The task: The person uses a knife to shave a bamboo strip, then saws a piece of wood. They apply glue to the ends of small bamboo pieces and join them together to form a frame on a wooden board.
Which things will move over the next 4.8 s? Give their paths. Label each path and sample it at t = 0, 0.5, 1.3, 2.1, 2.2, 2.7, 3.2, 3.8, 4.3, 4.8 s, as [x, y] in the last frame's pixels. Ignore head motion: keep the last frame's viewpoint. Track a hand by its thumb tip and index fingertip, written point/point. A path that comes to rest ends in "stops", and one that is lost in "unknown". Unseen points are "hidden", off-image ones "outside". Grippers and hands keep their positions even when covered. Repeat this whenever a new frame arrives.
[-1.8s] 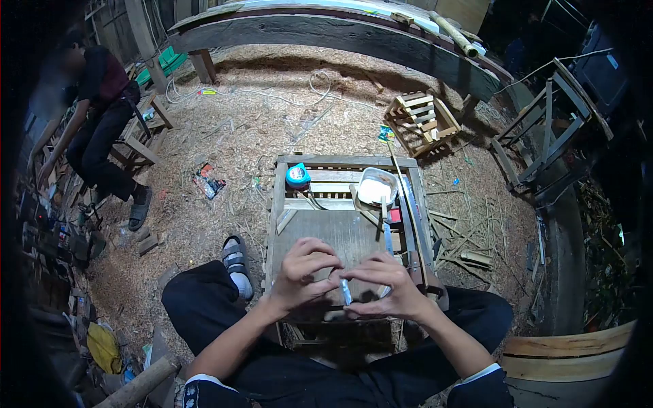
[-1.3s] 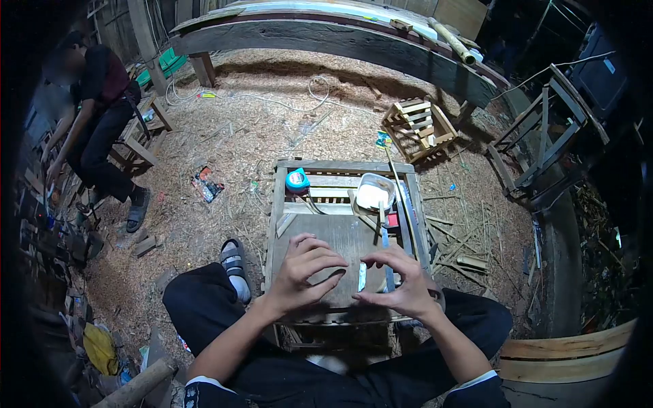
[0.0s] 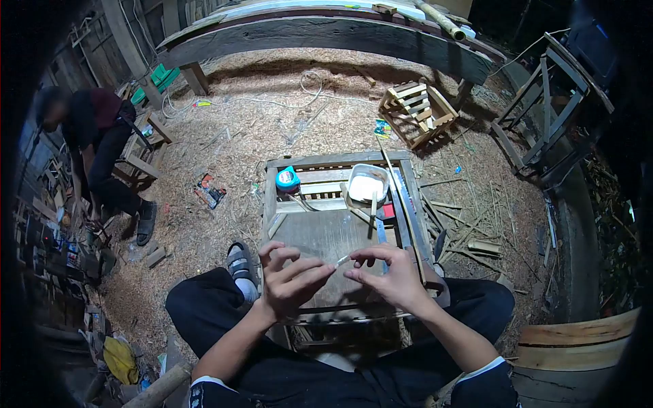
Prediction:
short flat bamboo piece: [343, 260] [331, 257] [273, 300] [293, 307] [294, 307] [276, 310] [270, 303] stops
left hand: [325, 273]/[332, 266] [315, 262]/[314, 255] [262, 305]/[258, 300] [293, 324]/[277, 281] [293, 322]/[278, 282] [283, 323]/[260, 290] [282, 314]/[259, 290] [285, 311]/[265, 289] [286, 311]/[264, 286] [282, 310]/[259, 286]
right hand: [346, 271]/[351, 256] [347, 265]/[347, 256] [288, 305]/[286, 295] [308, 295]/[300, 287] [308, 296]/[300, 286] [288, 299]/[283, 290] [292, 296]/[287, 287] [296, 297]/[291, 288] stops

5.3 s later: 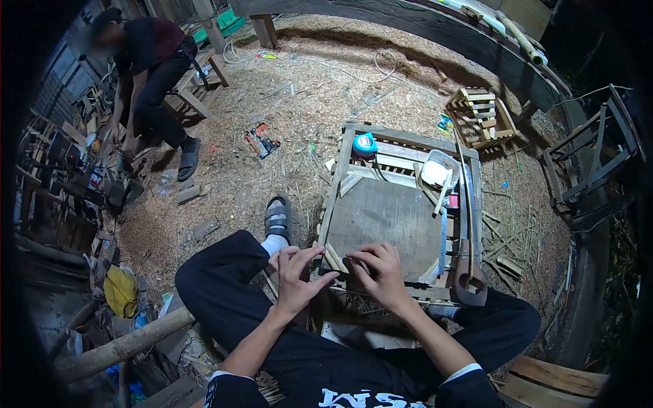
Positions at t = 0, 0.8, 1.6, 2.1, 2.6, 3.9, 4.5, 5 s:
left hand: [334, 273]/[321, 246] [333, 272]/[323, 249] [332, 270]/[325, 255] [332, 270]/[326, 255] [332, 269]/[329, 258] [335, 270]/[324, 254] stops
right hand: [356, 264]/[352, 252] [353, 265]/[350, 254] [348, 267]/[343, 254] [347, 267]/[343, 253] [347, 271]/[339, 257] stops

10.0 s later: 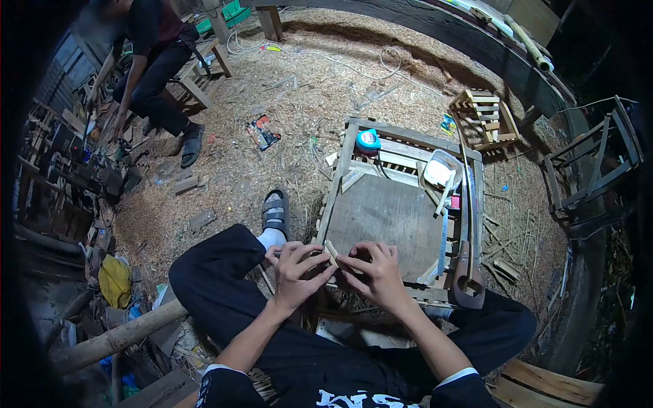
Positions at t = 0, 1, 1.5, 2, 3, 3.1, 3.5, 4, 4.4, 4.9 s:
bamboo glue applicator stick: [445, 192] [445, 192] [445, 192] [447, 194] [447, 183] [449, 188] [465, 186] [454, 195] [393, 246] [352, 258]
left hand: [331, 267]/[327, 253] [366, 256]/[369, 246] [414, 236]/[420, 222] [412, 234]/[420, 220] [415, 221]/[421, 208] [415, 219]/[422, 206] [412, 218]/[423, 198] [405, 215]/[414, 195] [336, 227]/[351, 208] [318, 237]/[335, 221]
right hand: [347, 272]/[340, 255] [395, 259]/[393, 239] [444, 225]/[440, 205] [448, 222]/[443, 209] [444, 197]/[448, 181] [446, 197]/[451, 181] [471, 193]/[475, 186] [467, 207]/[472, 198] [408, 259]/[413, 250] [370, 270]/[371, 261]

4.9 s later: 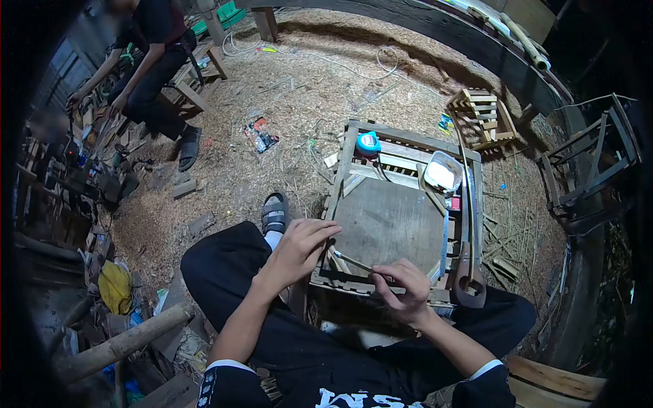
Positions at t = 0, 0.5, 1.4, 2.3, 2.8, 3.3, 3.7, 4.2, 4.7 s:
bamboo glue applicator stick: [356, 263] [351, 261] [350, 267] [351, 269] [349, 270] [364, 258] [421, 207] [450, 185] [448, 181]
left hand: [321, 242]/[338, 226] [315, 246]/[328, 226] [319, 247]/[332, 229] [320, 247]/[333, 228] [322, 247]/[333, 228] [332, 242]/[342, 225] [376, 229]/[394, 209] [411, 214]/[428, 198] [387, 180]/[398, 161]
right hand: [374, 275]/[375, 265] [368, 274]/[368, 266] [368, 279]/[366, 272] [369, 281]/[368, 275] [366, 282]/[365, 275] [379, 279]/[377, 274] [418, 242]/[422, 223] [457, 195]/[460, 184] [437, 193]/[445, 175]

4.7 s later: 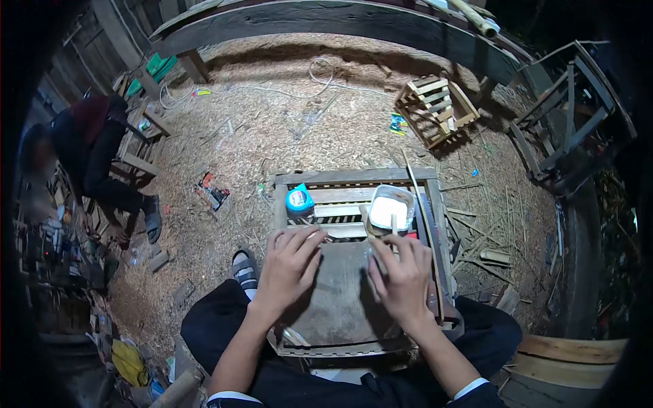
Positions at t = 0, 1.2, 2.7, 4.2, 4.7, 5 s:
thin bamboo sliver: hidden [335, 261] [350, 330] [388, 335] [370, 336] [361, 341]
left hand: [317, 253]/[323, 230] [313, 279]/[324, 259] [332, 328]/[335, 322] [352, 378]/[354, 369] [351, 353]/[348, 342] [343, 344]/[346, 335]
right hand: [376, 255]/[382, 232] [349, 283]/[341, 273] [366, 333]/[371, 329] [397, 334]/[392, 322] [381, 333]/[378, 324] [378, 342]/[377, 335]

